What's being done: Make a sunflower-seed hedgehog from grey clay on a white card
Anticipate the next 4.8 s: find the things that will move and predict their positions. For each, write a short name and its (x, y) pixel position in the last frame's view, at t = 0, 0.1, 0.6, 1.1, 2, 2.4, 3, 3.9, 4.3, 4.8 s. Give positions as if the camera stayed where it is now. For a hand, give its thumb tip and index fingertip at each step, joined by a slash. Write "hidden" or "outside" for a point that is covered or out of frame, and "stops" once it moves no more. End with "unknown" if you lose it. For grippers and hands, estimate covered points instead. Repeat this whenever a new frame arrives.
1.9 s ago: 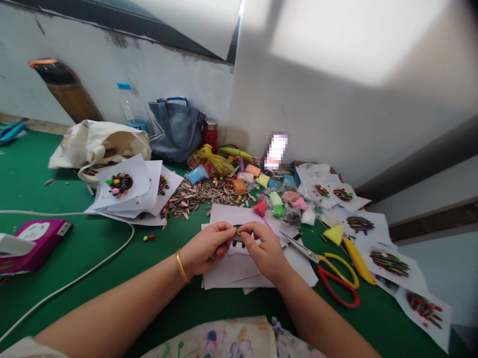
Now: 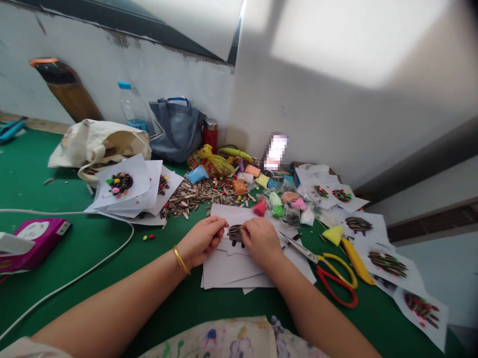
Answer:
handful of sunflower seeds: hidden hidden (217, 233) (220, 245) (224, 245) (223, 250) hidden hidden hidden (214, 236)
left hand: (229, 219)/(227, 226) (229, 219)/(227, 226) (226, 217)/(228, 225) (230, 216)/(236, 241) (238, 228)/(236, 245) (242, 235)/(237, 241) (240, 231)/(234, 238) (231, 219)/(229, 224) (231, 219)/(230, 224) (223, 215)/(230, 224)
right hand: (244, 229)/(244, 232) (243, 229)/(244, 233) (242, 229)/(244, 233) (235, 237)/(227, 230) (239, 234)/(236, 237) (242, 233)/(239, 236) (239, 237)/(237, 236) (245, 235)/(240, 235) stops

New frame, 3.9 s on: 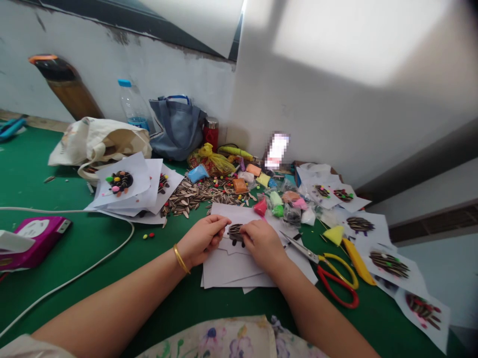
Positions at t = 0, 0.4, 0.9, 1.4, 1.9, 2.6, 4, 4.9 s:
handful of sunflower seeds: hidden hidden (214, 236) (218, 244) (220, 245) (215, 229) hidden (216, 238)
left hand: (231, 219)/(229, 223) (231, 218)/(230, 223) (223, 214)/(230, 223) (226, 213)/(235, 233) (232, 218)/(235, 239) (223, 213)/(224, 222) (226, 244)/(231, 247) (225, 213)/(230, 231)
right hand: (245, 234)/(240, 235) (243, 233)/(239, 234) (242, 233)/(239, 235) (236, 237)/(228, 233) (238, 235)/(236, 239) (246, 234)/(246, 238) (238, 235)/(240, 239) (243, 234)/(239, 233)

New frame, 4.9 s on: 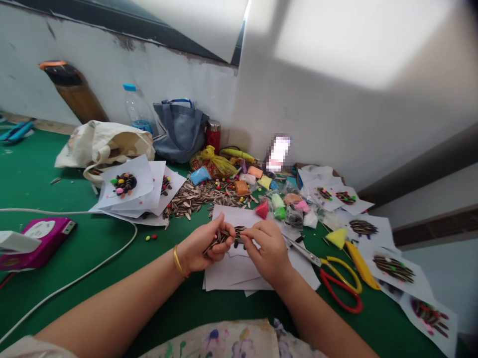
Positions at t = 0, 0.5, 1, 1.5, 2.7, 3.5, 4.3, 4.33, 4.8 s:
striped sunflower seed: hidden hidden hidden (235, 234) (245, 237) (241, 238) (241, 238) (240, 238) hidden
left hand: (228, 215)/(233, 233) (223, 222)/(226, 223) (225, 222)/(231, 221) (225, 221)/(235, 219) (232, 224)/(231, 230) (233, 224)/(230, 230) (232, 223)/(230, 229) (232, 223)/(231, 229) (220, 215)/(232, 222)
right hand: (245, 236)/(241, 236) (240, 246)/(233, 238) (240, 242)/(236, 239) (242, 238)/(239, 237) (250, 239)/(250, 242) (245, 238)/(246, 240) (243, 237)/(245, 240) (243, 237)/(245, 240) (248, 233)/(246, 235)

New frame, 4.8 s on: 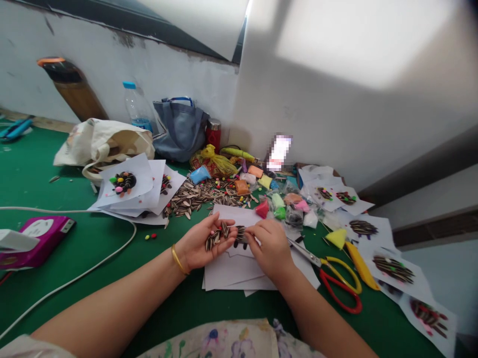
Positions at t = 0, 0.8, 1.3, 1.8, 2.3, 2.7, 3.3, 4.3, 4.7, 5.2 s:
handful of sunflower seeds: (217, 236) (222, 240) (213, 231) (212, 231) (212, 232) (212, 232) (218, 234) (223, 249) (225, 251) (223, 253)
left hand: (220, 214)/(232, 221) (226, 219)/(240, 225) (219, 215)/(221, 219) (221, 216)/(222, 220) (221, 216)/(222, 220) (221, 216)/(222, 219) (216, 213)/(230, 217) (233, 225)/(240, 232) (240, 234)/(242, 239) (243, 241)/(244, 238)
right hand: (248, 232)/(246, 234) (243, 239)/(242, 238) (254, 242)/(249, 244) (247, 240)/(245, 243) (246, 239)/(245, 242) (246, 239)/(245, 242) (243, 239)/(240, 238) (245, 239)/(242, 238) (242, 241)/(240, 239) (245, 239)/(245, 240)

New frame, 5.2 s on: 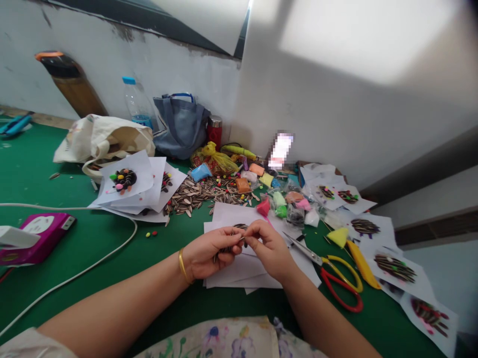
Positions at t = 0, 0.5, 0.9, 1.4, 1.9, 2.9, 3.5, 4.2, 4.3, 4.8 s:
handful of sunflower seeds: (224, 251) (223, 247) (214, 233) hidden hidden (222, 241) (214, 230) stops
striped sunflower seed: (243, 237) (246, 231) (251, 223) (248, 225) (248, 226) hidden hidden hidden hidden hidden
striped sunflower seed: hidden hidden hidden hidden hidden (233, 233) (251, 228) (247, 228) stops
left hand: (244, 239)/(245, 236) (242, 233)/(242, 231) (225, 215)/(225, 217) (208, 205)/(210, 204) (212, 207)/(214, 207) (224, 215)/(243, 220) (213, 208)/(228, 210) stops
right hand: (246, 237)/(246, 238) (252, 231)/(250, 234) (257, 223)/(255, 226) (253, 225)/(251, 228) (251, 224)/(250, 227) (238, 237)/(234, 232) (257, 229)/(253, 229) (253, 229)/(247, 228) stops

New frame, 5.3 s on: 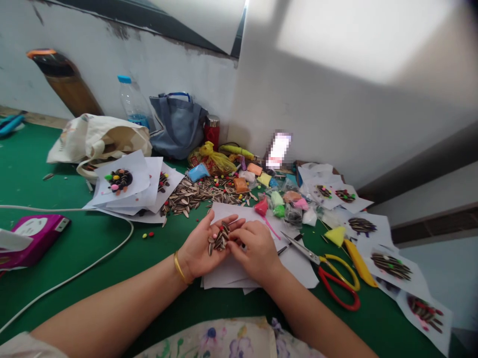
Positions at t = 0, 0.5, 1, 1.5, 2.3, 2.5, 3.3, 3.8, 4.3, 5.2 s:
striped sunflower seed: (227, 238) (244, 232) (250, 227) (246, 230) hidden hidden hidden hidden hidden hidden
striped sunflower seed: hidden hidden hidden hidden hidden hidden (240, 234) (250, 231) (247, 233) hidden
left hand: (217, 212)/(237, 215) (229, 220)/(234, 228) (230, 224)/(233, 228) (225, 219)/(228, 223) (220, 214)/(232, 224) (224, 214)/(236, 231) (241, 233)/(233, 239) (227, 219)/(230, 225) (227, 219)/(229, 225) (217, 213)/(236, 222)
right hand: (232, 241)/(231, 240) (247, 234)/(246, 237) (255, 228)/(253, 232) (250, 230)/(249, 233) (249, 229)/(248, 230) (244, 233)/(238, 230) (245, 234)/(243, 238) (256, 230)/(255, 233) (250, 231)/(250, 234) (247, 234)/(241, 229)

